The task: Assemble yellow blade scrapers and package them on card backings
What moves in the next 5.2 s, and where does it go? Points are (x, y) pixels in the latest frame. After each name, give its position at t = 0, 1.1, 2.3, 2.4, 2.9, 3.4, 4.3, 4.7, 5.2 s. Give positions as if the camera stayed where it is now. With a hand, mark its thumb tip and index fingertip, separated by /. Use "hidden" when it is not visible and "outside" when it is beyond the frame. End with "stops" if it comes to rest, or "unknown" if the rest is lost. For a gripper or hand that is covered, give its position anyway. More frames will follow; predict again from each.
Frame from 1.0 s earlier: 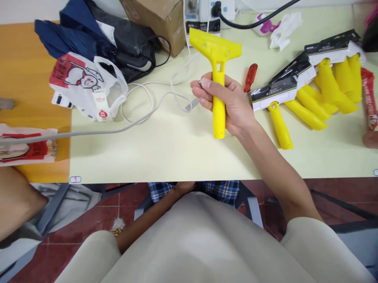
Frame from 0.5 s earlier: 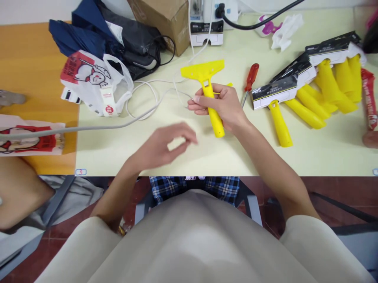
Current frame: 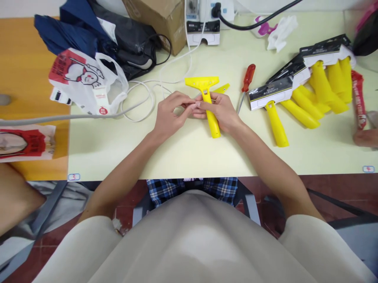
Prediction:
yellow scraper handle: (208, 104) (222, 102) (229, 96) (229, 96) (230, 96) (229, 96) (220, 101) (209, 125) (208, 120)
yellow scraper clamp plate: (221, 90) (221, 90) (202, 76) (204, 76) (204, 74) (202, 75) (204, 52) (191, 102) (188, 98)
left hand: (196, 107)/(196, 105) (196, 93)/(195, 90) (196, 83)/(189, 81) (196, 76)/(189, 74) (197, 88)/(193, 71) (191, 86)/(188, 71) (217, 58)/(194, 69) (202, 104)/(192, 98) (191, 99)/(188, 100)
right hand: (193, 103)/(196, 100) (208, 83)/(212, 89) (219, 69)/(219, 83) (216, 69)/(219, 84) (219, 66)/(222, 82) (220, 72)/(219, 84) (204, 80)/(209, 90) (187, 104)/(193, 113) (190, 94)/(194, 110)

